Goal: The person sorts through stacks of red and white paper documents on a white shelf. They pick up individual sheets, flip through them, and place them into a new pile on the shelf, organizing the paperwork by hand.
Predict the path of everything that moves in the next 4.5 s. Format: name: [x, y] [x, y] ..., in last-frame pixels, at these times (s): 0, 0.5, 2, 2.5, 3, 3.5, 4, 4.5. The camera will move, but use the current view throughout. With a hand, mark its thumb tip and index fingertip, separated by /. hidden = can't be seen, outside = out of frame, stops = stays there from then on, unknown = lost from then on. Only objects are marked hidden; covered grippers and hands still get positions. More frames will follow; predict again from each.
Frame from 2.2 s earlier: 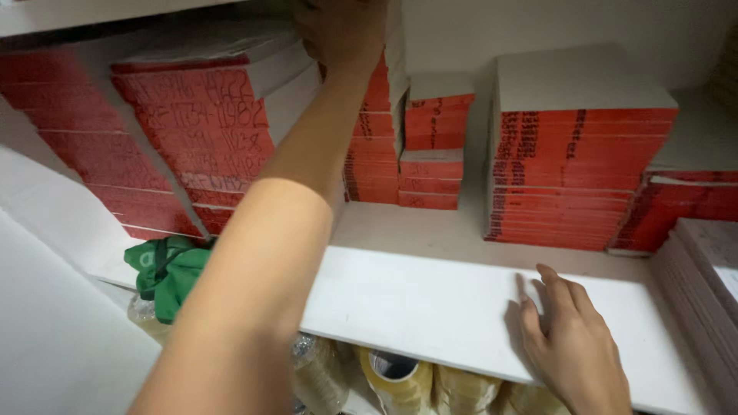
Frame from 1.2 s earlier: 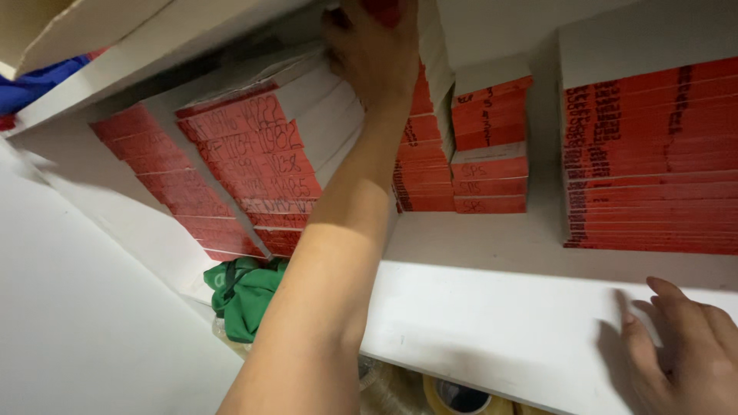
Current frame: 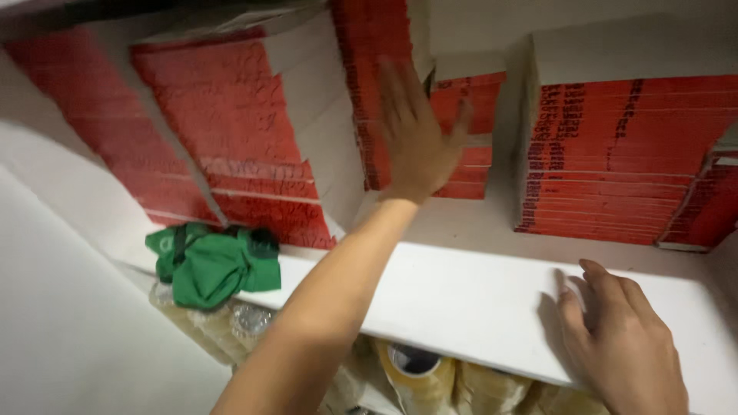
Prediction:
left hand: [468, 105]/[403, 63] [445, 118]/[412, 61] [438, 61]/outside [454, 150]/[426, 99] [441, 146]/[417, 86] [433, 41]/[389, 21] [416, 34]/[392, 22] [413, 12]/[397, 30]
right hand: [564, 297]/[586, 263] [560, 292]/[582, 267] [561, 301]/[580, 274] [555, 305]/[570, 274] stops

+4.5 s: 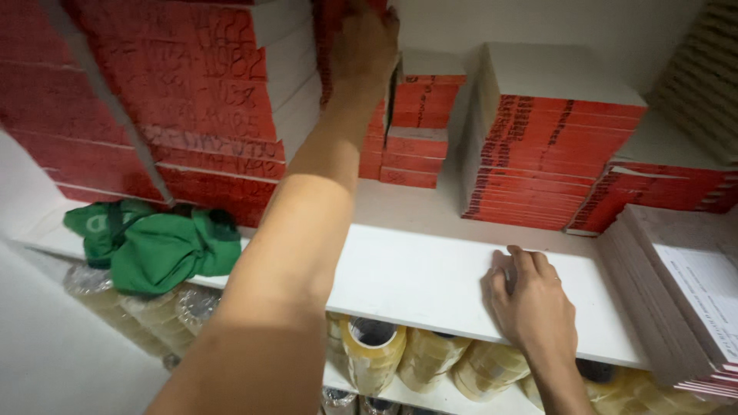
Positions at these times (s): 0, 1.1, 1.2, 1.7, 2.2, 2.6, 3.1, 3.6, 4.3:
left hand: [391, 7]/[372, 21] [434, 230]/[408, 226] [429, 238]/[396, 195] [419, 235]/[399, 222] [429, 229]/[397, 215] [431, 232]/[399, 215] [432, 235]/[398, 218] [489, 223]/[458, 216] [489, 215]/[470, 195]
right hand: [499, 273]/[509, 251] [495, 278]/[505, 254] [491, 277]/[502, 251] [492, 275]/[508, 246] [491, 269]/[510, 242] [504, 272]/[522, 239] [503, 267]/[516, 246] [507, 255]/[527, 240] [513, 249]/[547, 205]

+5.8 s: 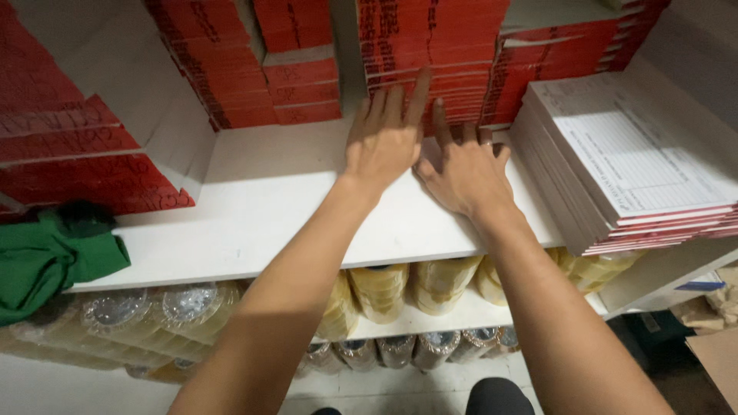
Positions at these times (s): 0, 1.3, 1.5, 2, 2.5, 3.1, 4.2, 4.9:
left hand: [421, 109]/[427, 70] [389, 101]/[349, 56] [398, 99]/[327, 51] [404, 106]/[377, 110] [405, 102]/[374, 106] [405, 99]/[374, 93] [404, 103]/[373, 106] [377, 55]/[324, 26]
right hand: [416, 157]/[438, 99] [412, 156]/[436, 99] [435, 151]/[440, 101] [424, 159]/[432, 160] [419, 152]/[440, 145] [445, 134]/[458, 143] [438, 152]/[464, 97] [444, 150]/[468, 91]

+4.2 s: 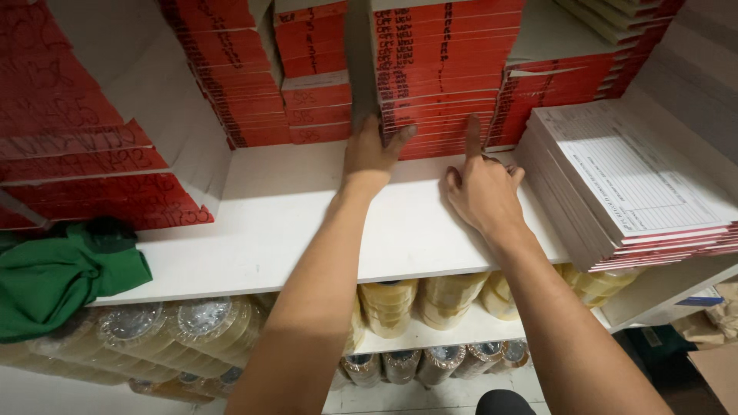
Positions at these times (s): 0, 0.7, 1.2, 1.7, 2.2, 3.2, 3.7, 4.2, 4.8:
white booklet with red spine: hidden outside outside outside [424, 38] [274, 238] [304, 266] stops
white booklet with red spine: hidden hidden hidden hidden hidden outside outside outside [282, 151]
left hand: [418, 127]/[386, 128] [396, 84]/[345, 56] [407, 23]/outside outside [368, 120]/[353, 112] [238, 308]/[240, 285] [309, 204]/[296, 195] [401, 0]/[379, 35] [243, 213]/[218, 188]
right hand: [451, 173]/[476, 122] [457, 171]/[479, 117] [465, 171]/[485, 116] [464, 171]/[485, 115] [558, 118]/[482, 126] [327, 239]/[347, 208] [486, 115]/[478, 93] [494, 1]/outside [377, 178]/[377, 164]

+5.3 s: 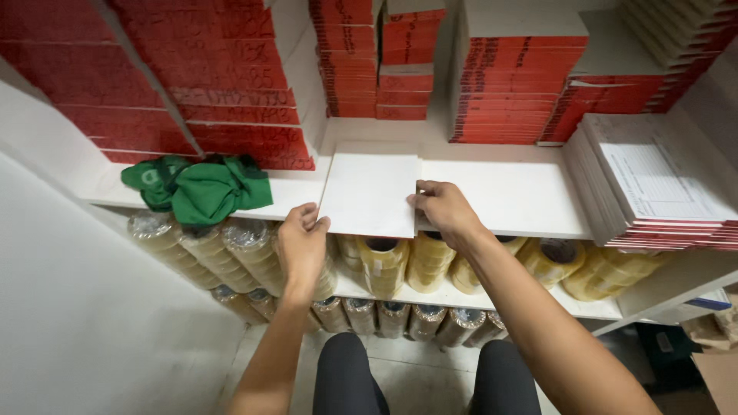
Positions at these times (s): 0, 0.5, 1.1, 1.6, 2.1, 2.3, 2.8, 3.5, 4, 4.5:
white booklet with red spine: [371, 190] [382, 160] [382, 160] [382, 160] hidden hidden hidden hidden hidden hidden
white booklet with red spine: [522, 17] [522, 17] [508, 46] [379, 189] [377, 190] [377, 190] [377, 190] [377, 190] hidden hidden
white booklet with red spine: hidden hidden hidden [521, 27] [521, 27] [521, 27] [532, 11] [417, 105] [366, 189] [389, 197]
left hand: [329, 222]/[315, 207] [470, 75]/[452, 101] [445, 76]/[446, 74] [336, 197]/[328, 188] [315, 193]/[303, 188] [394, 144]/[382, 141] [473, 33]/[467, 58] [362, 152]/[349, 134] [314, 220]/[303, 221] [454, 71]/[445, 78]
right hand: [403, 200]/[407, 186] [566, 64]/[596, 45] [555, 80]/[564, 78] [413, 194]/[417, 181] [506, 138]/[497, 141] [569, 87]/[582, 53] [567, 51]/[573, 43] [456, 134]/[470, 123] [425, 186]/[429, 177] [546, 80]/[593, 39]

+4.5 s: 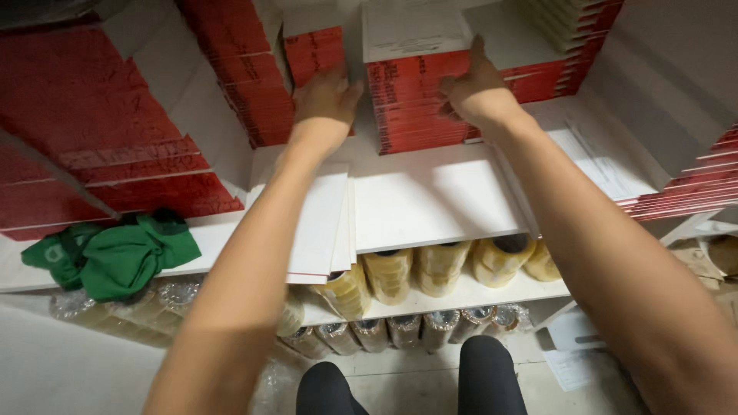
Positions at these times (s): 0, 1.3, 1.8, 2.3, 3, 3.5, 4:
printed form booklet with red spine: [415, 29] [278, 228] [257, 225] [257, 225] hidden hidden hidden
white booklet with red spine: hidden [412, 37] [412, 37] [398, 47] [274, 229] [255, 227] [255, 227]
printed form booklet with red spine: hidden hidden hidden hidden [414, 38] [414, 38] [394, 49]
left hand: [351, 89]/[346, 95] [231, 252]/[219, 237] [357, 90]/[360, 93] [346, 74]/[342, 82] [221, 264]/[210, 259] [362, 108]/[354, 118] [341, 67]/[346, 88]
right hand: [444, 84]/[481, 36] [330, 227]/[340, 215] [459, 70]/[490, 37] [449, 63]/[458, 76] [307, 232]/[314, 230] [454, 83]/[488, 48] [452, 70]/[467, 87]

